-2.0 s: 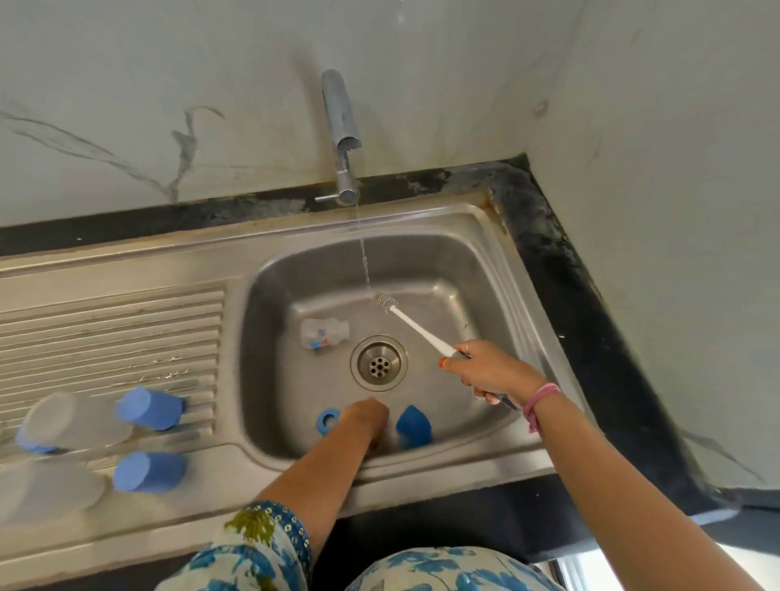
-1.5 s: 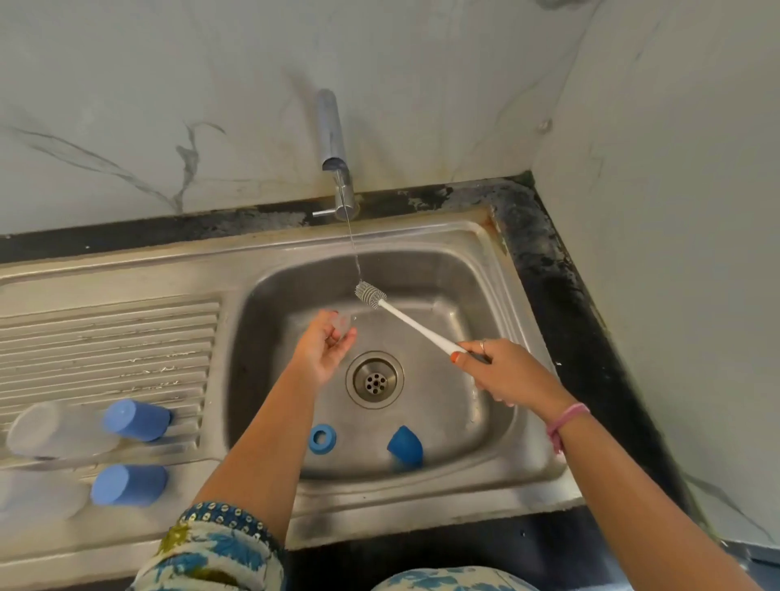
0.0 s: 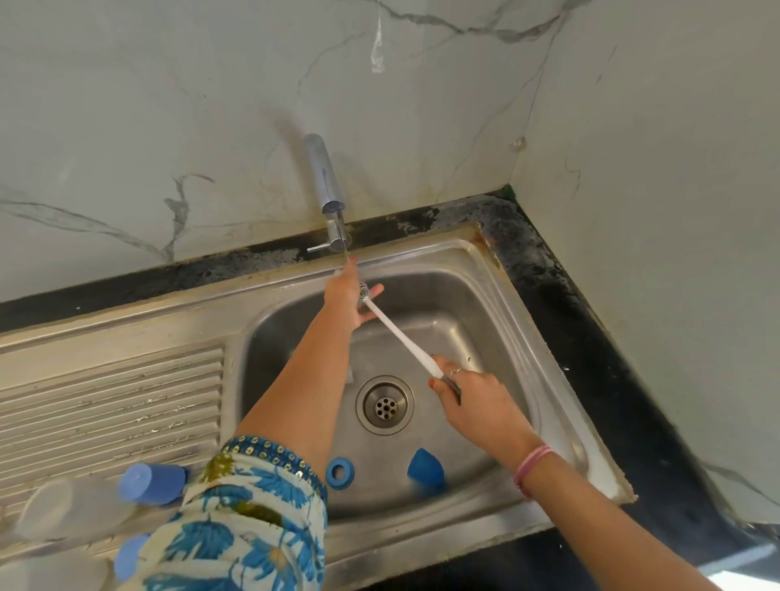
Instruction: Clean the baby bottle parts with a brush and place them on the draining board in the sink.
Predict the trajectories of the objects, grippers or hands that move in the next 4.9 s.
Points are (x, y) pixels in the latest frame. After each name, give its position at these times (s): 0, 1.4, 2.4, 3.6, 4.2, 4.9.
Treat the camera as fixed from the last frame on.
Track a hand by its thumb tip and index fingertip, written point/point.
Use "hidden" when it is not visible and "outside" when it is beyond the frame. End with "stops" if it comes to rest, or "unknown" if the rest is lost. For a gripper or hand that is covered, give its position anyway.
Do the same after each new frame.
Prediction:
white and grey bottle brush: (427, 362) (430, 379) (441, 360) (463, 382) (478, 387) (477, 394)
left hand: (357, 258)/(362, 270) (364, 253)/(370, 266) (360, 251)/(371, 266) (361, 280)/(376, 292) (364, 301)/(353, 291) (354, 280)/(372, 281)
right hand: (435, 376)/(431, 356) (439, 383)/(416, 381) (446, 370)/(443, 343) (470, 387)/(449, 393) (478, 395)/(470, 385) (474, 402)/(467, 394)

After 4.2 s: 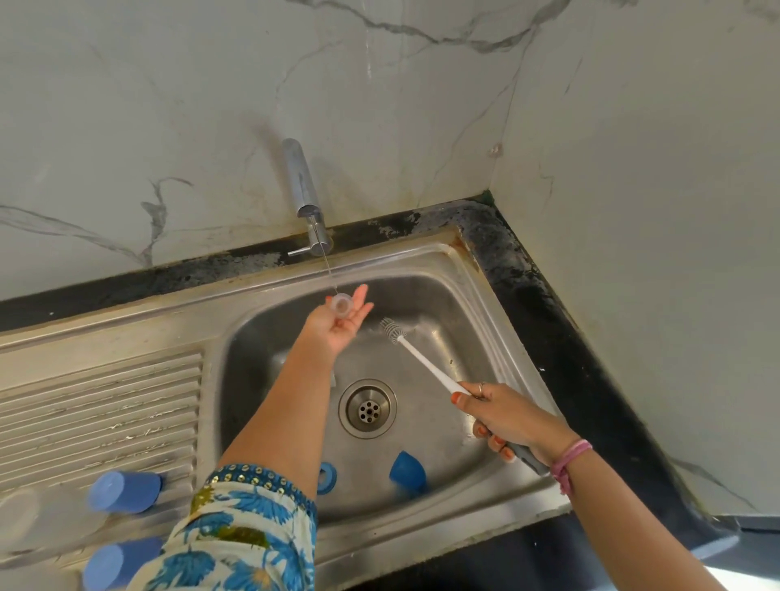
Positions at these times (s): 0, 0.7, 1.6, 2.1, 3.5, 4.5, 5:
white and grey bottle brush: (456, 389) (455, 396) (456, 395) (399, 402) (205, 441) (415, 399) (413, 397)
clear bottle nipple: (341, 303) (342, 298) (322, 284) (288, 337) outside stops
bright blue bottle collar ring: (325, 478) (325, 478) (325, 478) (325, 478) (325, 478) (325, 478) (318, 414)
left hand: (345, 304)/(334, 295) (334, 284)/(353, 285) (337, 289)/(316, 280) (298, 342)/(282, 345) outside (314, 447)/(295, 451) (329, 489)/(325, 442)
right hand: (456, 396)/(448, 387) (452, 404)/(445, 395) (455, 401)/(447, 392) (400, 415)/(389, 401) (180, 457)/(200, 434) (413, 413)/(410, 395) (411, 403)/(409, 393)

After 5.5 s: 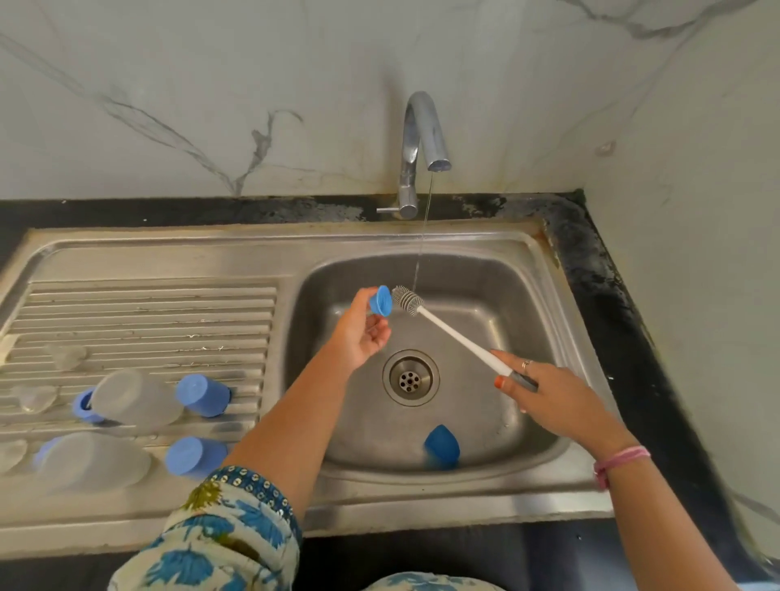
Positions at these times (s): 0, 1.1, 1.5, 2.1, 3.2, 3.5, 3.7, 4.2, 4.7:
white and grey bottle brush: (497, 364) (495, 340) (480, 332) (479, 331) (484, 331) (480, 336) (492, 332) (492, 335) (511, 336)
bright blue bottle collar ring: (381, 301) (425, 247) (427, 228) (431, 220) (434, 224) (424, 234) (425, 226) (434, 242) (445, 234)
left hand: (382, 294)/(387, 307) (418, 237)/(423, 239) (432, 209)/(434, 230) (434, 202)/(435, 227) (433, 204)/(436, 224) (430, 207)/(432, 224) (433, 204)/(435, 217) (426, 237)/(428, 244) (447, 207)/(448, 225)
right hand: (497, 375)/(486, 347) (497, 349)/(490, 330) (483, 342)/(461, 338) (480, 337)/(463, 331) (486, 334)/(459, 328) (480, 340)/(470, 334) (498, 327)/(459, 319) (496, 342)/(494, 312) (525, 338)/(475, 327)

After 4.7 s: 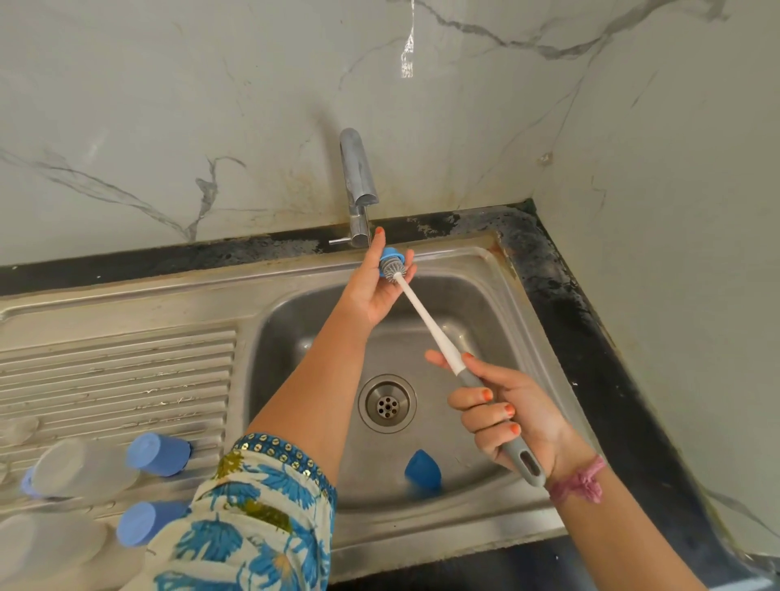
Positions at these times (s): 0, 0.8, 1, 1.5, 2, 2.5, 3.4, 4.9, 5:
white and grey bottle brush: (455, 359) (482, 378) (480, 383) (449, 393) (308, 396) (278, 413) (439, 386) (485, 373) (485, 373)
bright blue bottle collar ring: (391, 260) (362, 261) (358, 258) (332, 324) (107, 354) (58, 420) (71, 412) stops
small clear printed baby bottle: (345, 371) (345, 371) (345, 371) (345, 371) (345, 371) (345, 371) (345, 371) (372, 305) (374, 300)
left hand: (390, 233)/(396, 250) (382, 261)/(362, 245) (377, 261)/(355, 244) (342, 324)/(316, 307) (122, 341)/(97, 332) (90, 414)/(38, 416) (303, 357)/(292, 353) (387, 313)/(359, 291) (389, 311)/(363, 290)
right hand: (464, 362)/(422, 353) (482, 382)/(472, 377) (479, 386)/(469, 383) (452, 402)/(453, 405) (302, 407)/(305, 415) (274, 423)/(268, 421) (435, 396)/(433, 377) (483, 381)/(477, 374) (482, 379)/(476, 371)

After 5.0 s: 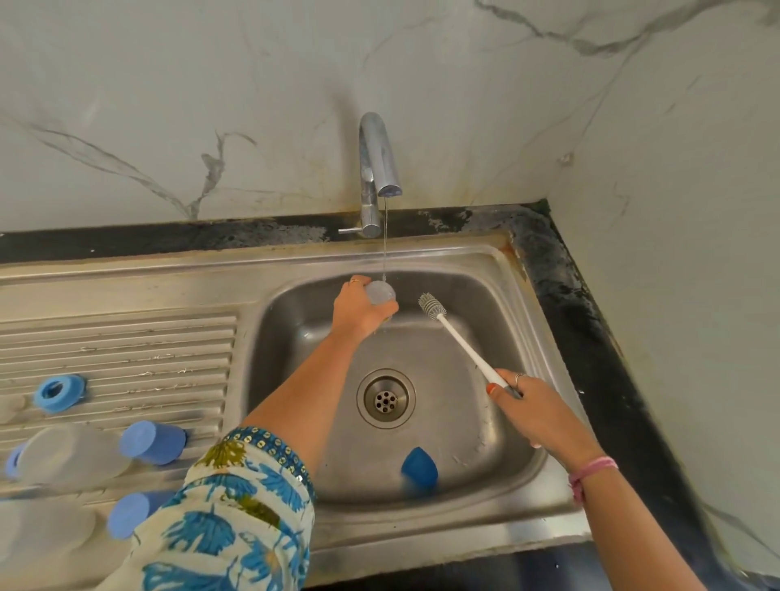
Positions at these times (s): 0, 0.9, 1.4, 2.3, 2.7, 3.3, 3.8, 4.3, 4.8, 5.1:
white and grey bottle brush: (492, 377) (494, 381) (457, 371) (443, 347) (428, 346) (430, 337) (430, 342) (436, 350) (449, 333) (463, 326)
small clear printed baby bottle: (379, 294) (372, 291) (367, 282) (388, 255) (372, 259) (362, 243) (359, 252) (365, 269) (366, 264) (375, 265)
left hand: (396, 306)/(369, 283) (361, 270)/(368, 287) (389, 262)/(377, 271) (383, 229)/(394, 251) (368, 230)/(380, 241) (350, 220)/(387, 232) (354, 226)/(372, 235) (356, 233)/(369, 245) (367, 230)/(356, 252) (374, 233)/(370, 257)
right hand: (490, 383)/(483, 374) (496, 394)/(487, 368) (456, 379)/(449, 350) (443, 357)/(428, 347) (431, 343)/(405, 340) (433, 341)/(408, 335) (437, 349)/(412, 342) (436, 354)/(424, 346) (454, 348)/(450, 309) (469, 336)/(462, 299)

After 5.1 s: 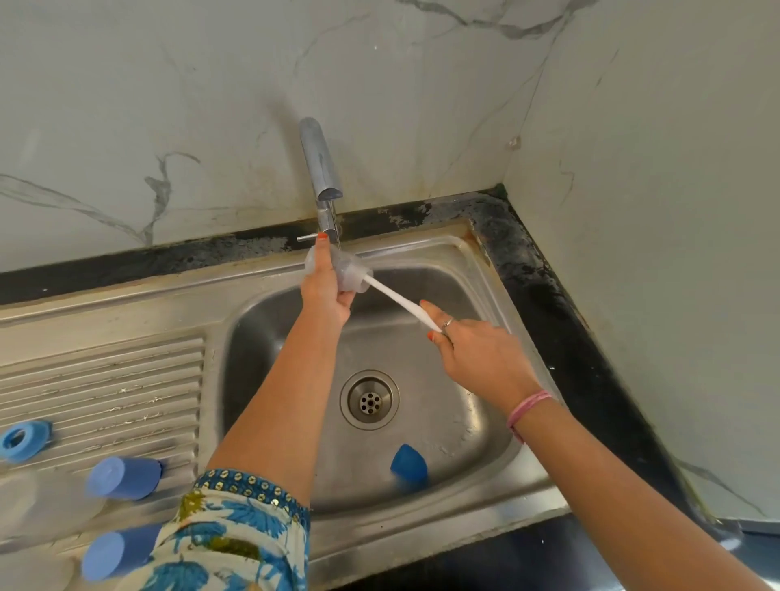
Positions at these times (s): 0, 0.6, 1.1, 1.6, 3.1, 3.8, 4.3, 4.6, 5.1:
white and grey bottle brush: (427, 319) (414, 291) (435, 281) (426, 302) (419, 335) (404, 350) (400, 341) (421, 324) (418, 323)
small clear printed baby bottle: (339, 269) (323, 259) (336, 266) (318, 262) (323, 236) (319, 245) (313, 236) (322, 251) (321, 245)
left hand: (329, 238)/(331, 262) (301, 234)/(323, 259) (315, 244)/(336, 265) (297, 231)/(316, 255) (351, 225)/(343, 233) (326, 229)/(342, 237) (319, 220)/(337, 232) (342, 237)/(342, 246) (335, 229)/(341, 240)
right hand: (433, 328)/(422, 293) (418, 295)/(402, 264) (447, 284)/(438, 268) (443, 308)/(420, 273) (418, 342)/(411, 317) (407, 351)/(383, 345) (405, 346)/(381, 339) (435, 339)/(423, 302) (430, 347)/(420, 306)

